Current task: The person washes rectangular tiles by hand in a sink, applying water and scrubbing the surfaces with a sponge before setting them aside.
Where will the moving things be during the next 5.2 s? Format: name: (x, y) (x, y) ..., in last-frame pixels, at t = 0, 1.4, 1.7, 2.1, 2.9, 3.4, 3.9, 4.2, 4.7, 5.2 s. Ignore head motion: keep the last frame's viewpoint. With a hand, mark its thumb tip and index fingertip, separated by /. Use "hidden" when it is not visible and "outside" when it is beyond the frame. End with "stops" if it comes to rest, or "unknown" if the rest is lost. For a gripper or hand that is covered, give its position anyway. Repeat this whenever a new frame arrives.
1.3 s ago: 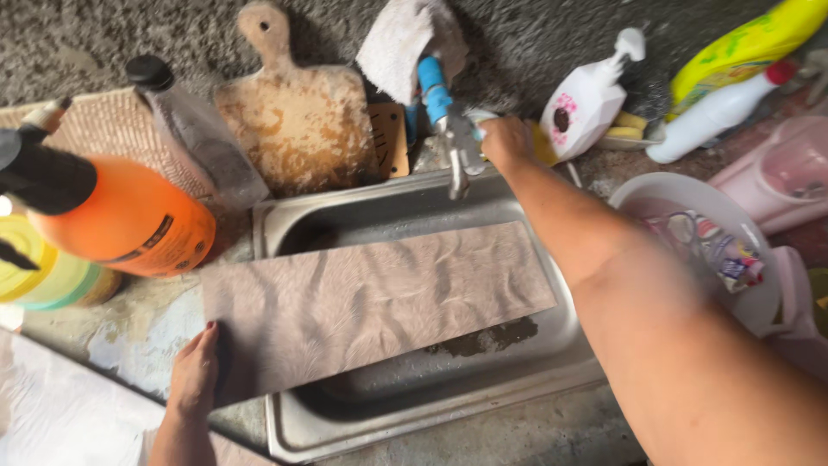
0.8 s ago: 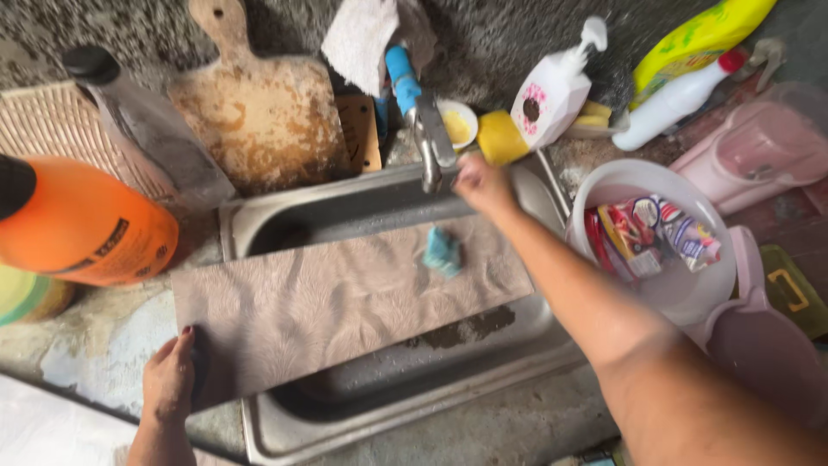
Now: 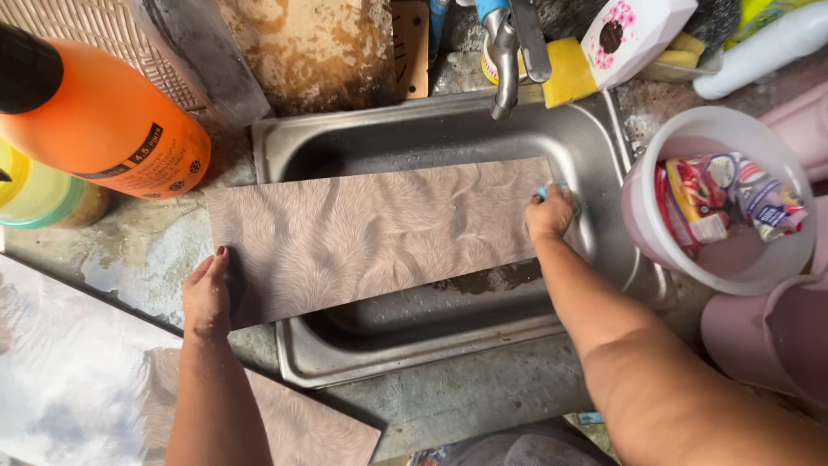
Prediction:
beige rectangular tile with ridged back: (388, 236) (408, 210) (430, 230) (430, 230) (399, 225) (396, 227) (397, 242) (362, 247) stops
small blue sponge: (546, 195) (475, 164) (487, 179) (518, 210) (551, 162) (503, 231) (370, 283) (381, 213) (316, 241) (461, 200)
left hand: (223, 253)/(231, 255) (412, 249)/(382, 211) (415, 193)/(389, 153) (438, 92)/(426, 37) (470, 272)/(449, 227) (467, 270)/(450, 223) (347, 288)/(330, 260) (246, 316)/(214, 300) (248, 323)/(214, 307) (197, 329)/(209, 307)
right hand: (533, 185)/(549, 179) (504, 156)/(497, 153) (488, 193)/(493, 167) (492, 214)/(503, 202) (526, 168)/(538, 154) (504, 247)/(505, 232) (395, 269)/(389, 255) (392, 211)/(393, 201) (353, 201)/(349, 193) (437, 212)/(437, 210)

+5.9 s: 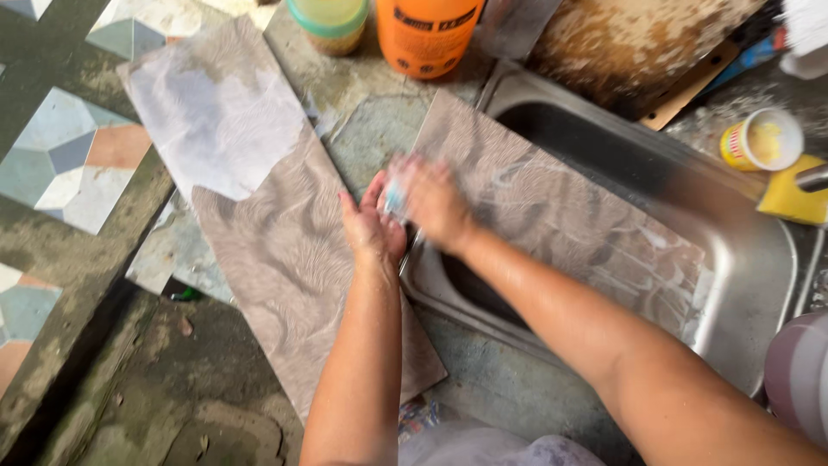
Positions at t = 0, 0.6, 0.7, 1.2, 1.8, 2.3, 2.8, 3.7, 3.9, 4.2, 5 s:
beige rectangular tile with ridged back: (550, 227) (552, 221) (557, 229) (558, 218) (557, 234) (535, 264) (532, 257) (557, 254) (561, 238) (557, 226) (567, 223)
small blue sponge: (393, 195) (394, 180) (432, 133) (660, 270) (681, 330) (617, 293) (681, 253) (660, 303) (656, 313) (650, 326) (612, 330)
left hand: (338, 191)/(385, 169) (350, 187)/(390, 171) (373, 187)/(398, 183) (439, 122)/(422, 135) (465, 131)/(440, 162) (403, 181)/(413, 195) (332, 203)/(340, 200) (376, 218)/(401, 192) (392, 206)/(409, 183) (405, 182)/(421, 169) (431, 169)/(419, 157)
right hand: (410, 200)/(398, 174) (411, 195)/(393, 170) (441, 146)/(432, 112) (645, 277)/(674, 265) (684, 332)/(685, 333) (641, 292)/(628, 279) (679, 260)/(680, 256) (713, 272)/(701, 247) (714, 273)/(708, 244) (687, 334)/(678, 304) (633, 321)/(619, 317)

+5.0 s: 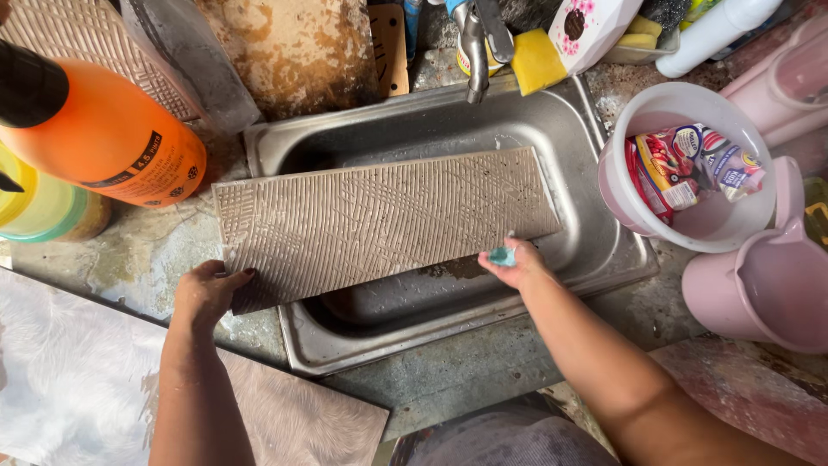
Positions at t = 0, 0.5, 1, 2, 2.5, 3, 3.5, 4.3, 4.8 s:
beige rectangular tile with ridged back: (391, 220) (396, 253) (393, 222) (365, 220) (349, 225) (340, 224) (342, 226) stops
small blue sponge: (502, 256) (427, 223) (418, 215) (402, 199) (398, 204) (364, 194) (365, 193) (377, 174) (389, 177)
left hand: (248, 273)/(235, 269) (432, 221)/(427, 208) (429, 212)/(438, 185) (400, 265)/(407, 275) (377, 257)/(385, 256) stops
right hand: (508, 239)/(500, 242) (439, 243)/(441, 212) (489, 248)/(484, 234) (407, 191)/(404, 180) (407, 207)/(390, 190) (380, 194)/(373, 192) (385, 197)/(380, 196) (393, 186)/(386, 186) (397, 187)/(390, 187)

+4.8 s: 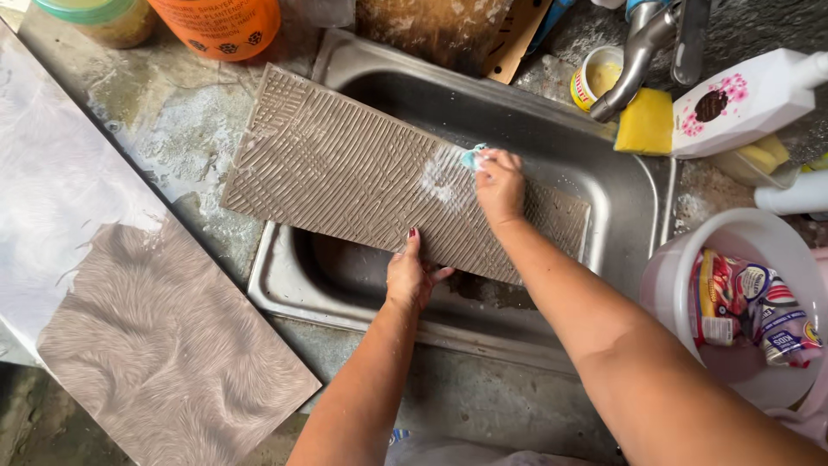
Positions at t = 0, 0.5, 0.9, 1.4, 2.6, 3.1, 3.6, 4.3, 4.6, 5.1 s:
beige rectangular tile with ridged back: (404, 185) (397, 180) (405, 187) (409, 189) (413, 183) (408, 179) (415, 184) (419, 184) (420, 181) (433, 184)
small blue sponge: (474, 158) (479, 155) (441, 145) (431, 146) (415, 186) (384, 194) (365, 209) (338, 198) (336, 198) (377, 173)
left hand: (410, 231)/(423, 233) (410, 228)/(423, 230) (398, 226)/(420, 232) (363, 242)/(412, 238) (359, 236)/(413, 220) (364, 234)/(421, 214) (368, 233)/(408, 214) (369, 234)/(412, 213) (368, 230)/(416, 210) (382, 236)/(431, 224)
right hand: (475, 173)/(468, 169) (483, 170)/(477, 167) (457, 160)/(456, 153) (441, 154)/(436, 149) (411, 205)/(406, 206) (397, 211)/(391, 207) (381, 216)/(372, 211) (354, 203)/(347, 202) (354, 202)/(349, 202) (378, 188)/(371, 184)

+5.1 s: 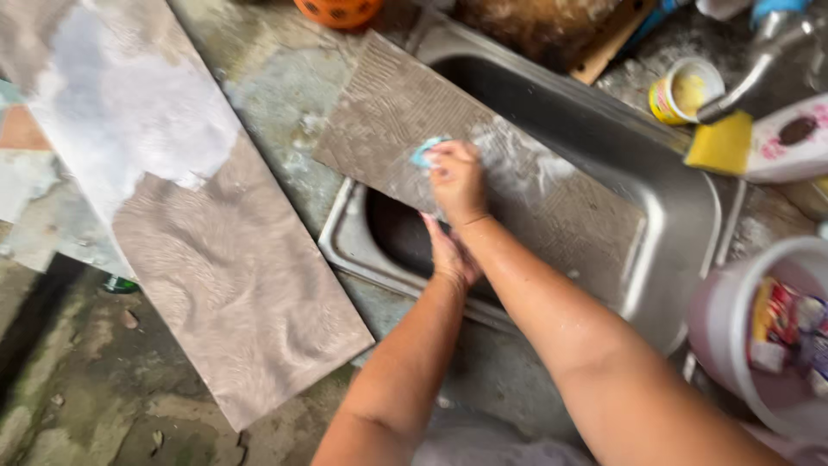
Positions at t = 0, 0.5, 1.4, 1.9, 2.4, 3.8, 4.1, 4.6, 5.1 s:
beige rectangular tile with ridged back: (479, 172) (458, 163) (453, 167) (453, 162) (461, 159) (462, 160) (461, 159) (451, 156) (451, 159)
small blue sponge: (430, 154) (466, 217) (483, 198) (463, 218) (455, 204) (440, 203) (435, 207) (537, 207) (515, 210)
left hand: (422, 217)/(470, 212) (405, 208)/(465, 203) (402, 212)/(457, 220) (402, 208)/(463, 207) (406, 202)/(465, 199) (409, 205)/(469, 203) (406, 204)/(454, 199) (429, 210)/(462, 216) (455, 214)/(481, 223)
right hand: (428, 169)/(422, 163) (478, 227)/(473, 223) (491, 207)/(484, 201) (468, 222)/(466, 214) (468, 216)/(462, 209) (449, 210)/(442, 207) (446, 218)/(443, 219) (545, 201)/(545, 193) (515, 226)/(514, 219)

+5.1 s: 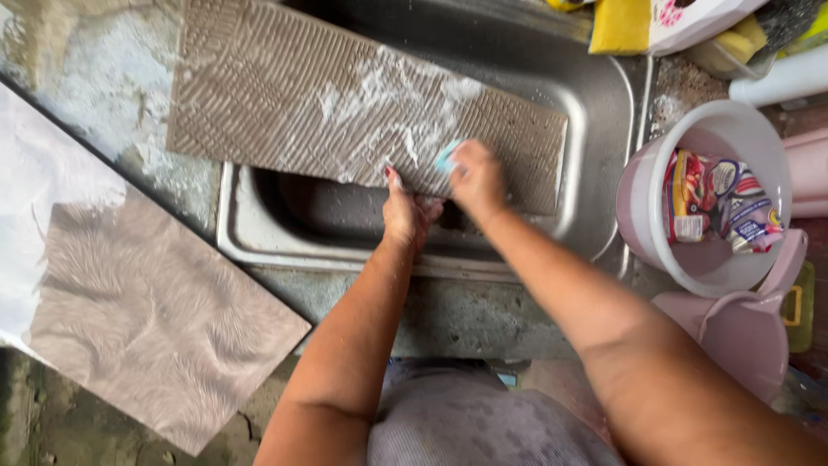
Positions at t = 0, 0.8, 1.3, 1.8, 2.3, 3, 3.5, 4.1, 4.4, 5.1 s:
beige rectangular tile with ridged back: (371, 114) (375, 120) (371, 124) (377, 119) (376, 117) (374, 121) (373, 115) (381, 124) (377, 117) (390, 126)
small blue sponge: (449, 158) (435, 180) (475, 176) (416, 175) (414, 160) (418, 167) (465, 182) (492, 177) (481, 169) (479, 169)
left hand: (388, 174)/(421, 177) (389, 173)/(422, 179) (383, 174)/(416, 182) (379, 174)/(416, 174) (371, 175)/(415, 178) (368, 175)/(422, 176) (387, 168)/(416, 176) (415, 178)/(436, 187) (415, 176)/(439, 190) (426, 185)/(434, 186)
right hand: (452, 175)/(450, 168) (446, 192)/(441, 185) (479, 172)/(480, 164) (429, 186)/(425, 181) (421, 174)/(417, 168) (426, 170)/(421, 163) (474, 188)/(475, 181) (496, 187)/(500, 175) (488, 177)/(490, 168) (491, 177)/(487, 172)

